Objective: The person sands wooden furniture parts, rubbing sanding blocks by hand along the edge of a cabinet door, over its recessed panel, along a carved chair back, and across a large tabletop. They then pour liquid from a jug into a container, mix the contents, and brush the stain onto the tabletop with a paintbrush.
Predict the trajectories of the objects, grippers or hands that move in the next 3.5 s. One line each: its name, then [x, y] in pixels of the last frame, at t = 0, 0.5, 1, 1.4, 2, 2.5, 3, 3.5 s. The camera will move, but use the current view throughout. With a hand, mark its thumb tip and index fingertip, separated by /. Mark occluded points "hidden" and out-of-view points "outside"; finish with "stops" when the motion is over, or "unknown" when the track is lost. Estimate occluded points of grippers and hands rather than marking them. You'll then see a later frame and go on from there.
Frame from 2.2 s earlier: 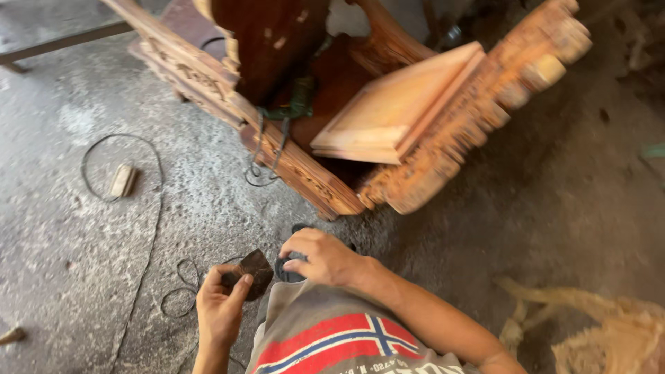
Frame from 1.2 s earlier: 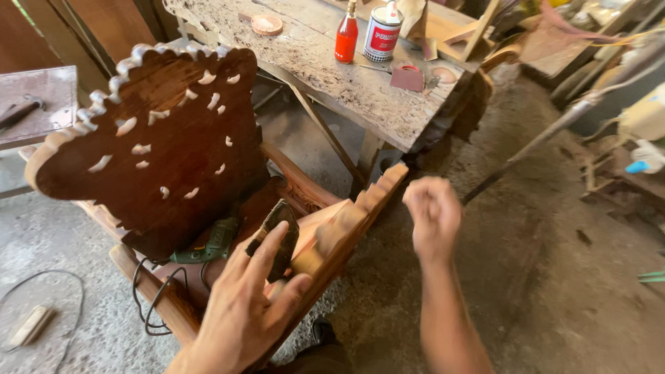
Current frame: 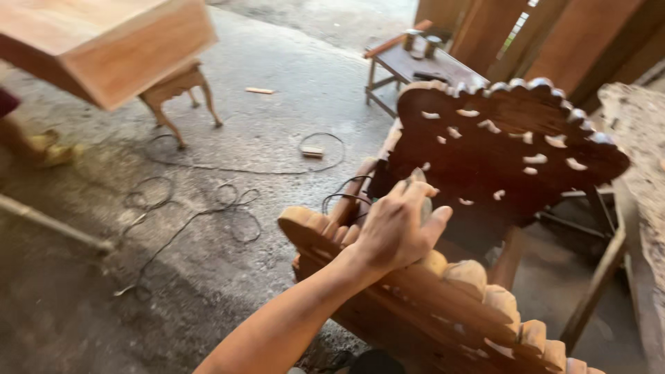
dark olive sanding pad: [421, 197] [376, 204] [343, 210] hidden hidden hidden hidden hidden
left hand: [445, 213]/[430, 196] [435, 184]/[401, 206] [358, 178]/[337, 198] [357, 173]/[338, 189] [363, 169]/[343, 190] [368, 169]/[347, 189] [366, 168]/[346, 187] [362, 172]/[343, 190]
right hand: [586, 324]/[603, 327] [557, 270]/[559, 261] [451, 281]/[443, 279] [423, 283]/[415, 279] [426, 280]/[423, 277] [437, 270]/[432, 270] [429, 274]/[427, 257] [440, 259]/[434, 254]

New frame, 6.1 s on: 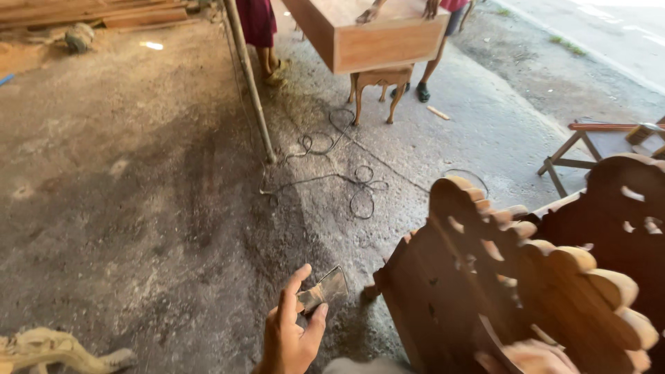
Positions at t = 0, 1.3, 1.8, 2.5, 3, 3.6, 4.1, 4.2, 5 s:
dark olive sanding pad: [324, 291] [405, 164] [400, 120] hidden hidden [356, 32] stops
reddish folded sandpaper with pale backing: hidden [395, 173] [393, 123] [378, 65] [408, 49] [385, 42] [375, 43] [375, 56] [420, 38]
left hand: [321, 307]/[306, 273] [395, 175]/[397, 155] [391, 110]/[399, 108] [372, 62]/[373, 58] [364, 34]/[370, 32] [368, 39]/[365, 33] [372, 40]/[368, 32] stops

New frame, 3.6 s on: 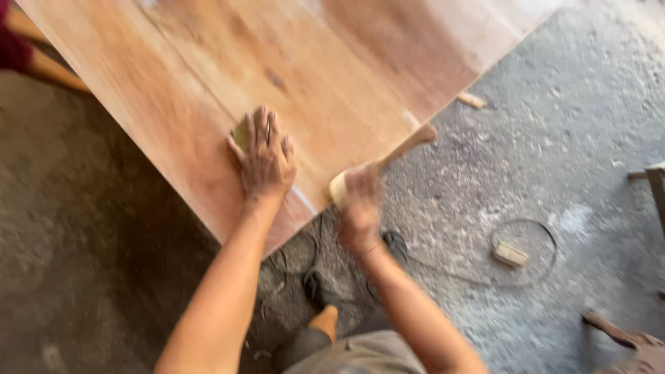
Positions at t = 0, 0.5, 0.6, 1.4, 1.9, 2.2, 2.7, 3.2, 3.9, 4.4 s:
dark olive sanding pad: [247, 132] [256, 130] [255, 132] [259, 125] stops
reddish folded sandpaper with pale backing: [347, 187] [324, 206] [333, 215] [428, 91] [427, 92] [427, 91] [427, 90] [428, 89] [435, 86] [340, 190]
left hand: [290, 138]/[271, 111] [301, 139]/[278, 110] [301, 137]/[278, 109] [308, 133]/[280, 105] stops
right hand: [357, 182]/[356, 160] [338, 210]/[333, 184] [347, 211]/[337, 184] [419, 101]/[421, 83] [411, 101]/[421, 80] [418, 103]/[421, 79] [419, 98]/[421, 81] [416, 97]/[422, 81] [414, 95]/[418, 83] [349, 189]/[342, 172]

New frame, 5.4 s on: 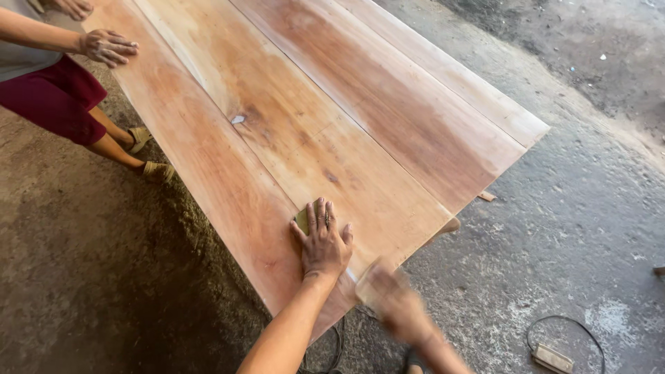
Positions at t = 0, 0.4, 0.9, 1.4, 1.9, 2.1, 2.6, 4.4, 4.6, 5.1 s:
dark olive sanding pad: [308, 218] [307, 219] [310, 219] [311, 219] [310, 220] [311, 221] [312, 221] [283, 244] [318, 265] [318, 362]
reddish folded sandpaper with pale backing: [372, 285] [447, 171] [446, 172] [452, 176] [446, 177] [446, 177] [447, 177] [398, 273] [433, 212] [437, 175]
left hand: [349, 227]/[327, 202] [350, 226]/[327, 201] [353, 226]/[329, 202] [353, 226]/[330, 202] [354, 227]/[331, 203] [354, 228]/[331, 203] [355, 229]/[332, 204] [308, 255]/[304, 226] [327, 274]/[331, 244] outside/[319, 347]
right hand: [396, 278]/[373, 263] [442, 176]/[444, 161] [439, 176]/[444, 165] [437, 176]/[444, 167] [435, 179]/[445, 166] [436, 179]/[446, 167] [436, 180]/[447, 168] [423, 258]/[411, 245] [431, 224]/[427, 208] [440, 184]/[427, 170]

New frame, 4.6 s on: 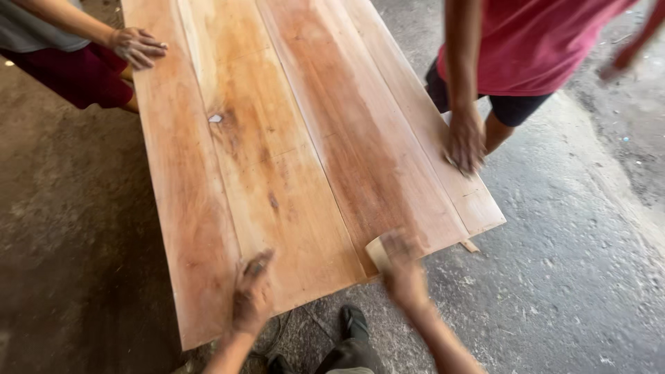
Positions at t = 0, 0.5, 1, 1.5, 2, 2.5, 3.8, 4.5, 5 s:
dark olive sanding pad: [253, 267] [220, 350] outside outside outside outside outside hidden hidden
reddish folded sandpaper with pale backing: [384, 250] [394, 219] outside outside outside outside outside hidden hidden
left hand: [259, 277]/[270, 252] [227, 364]/[227, 338] outside outside outside outside outside outside unknown
right hand: [378, 261]/[380, 245] [394, 229]/[387, 211] outside outside outside outside outside outside outside

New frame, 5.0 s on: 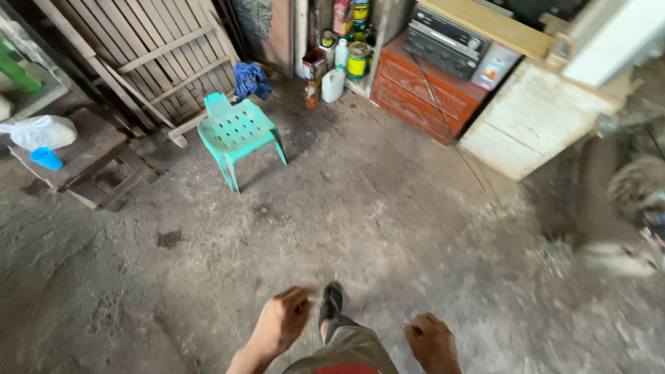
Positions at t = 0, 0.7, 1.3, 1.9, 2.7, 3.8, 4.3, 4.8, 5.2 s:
open green and yellow can: hidden [373, 43] [373, 43] [373, 43] [380, 29] [376, 120] [380, 139] stops
white plastic bottle: [341, 54] [341, 54] [341, 54] [341, 54] [341, 54] [341, 54] [343, 56] [346, 57] [351, 73]
wooden-handled mixing tool: hidden hidden hidden hidden hidden hidden hidden [383, 146] [384, 123]
left hand: [304, 310]/[311, 289] [288, 120]/[284, 115] [326, 74]/[321, 73] [343, 90]/[339, 91] [343, 116]/[340, 118] [337, 87]/[337, 82] unknown
right hand: [408, 324]/[412, 326] [343, 101]/[348, 100] [349, 67]/[348, 64] [377, 49]/[376, 59] [388, 37]/[389, 40] [384, 123]/[393, 124] [372, 140]/[373, 141] [370, 151]/[369, 151] [385, 126]/[386, 125]

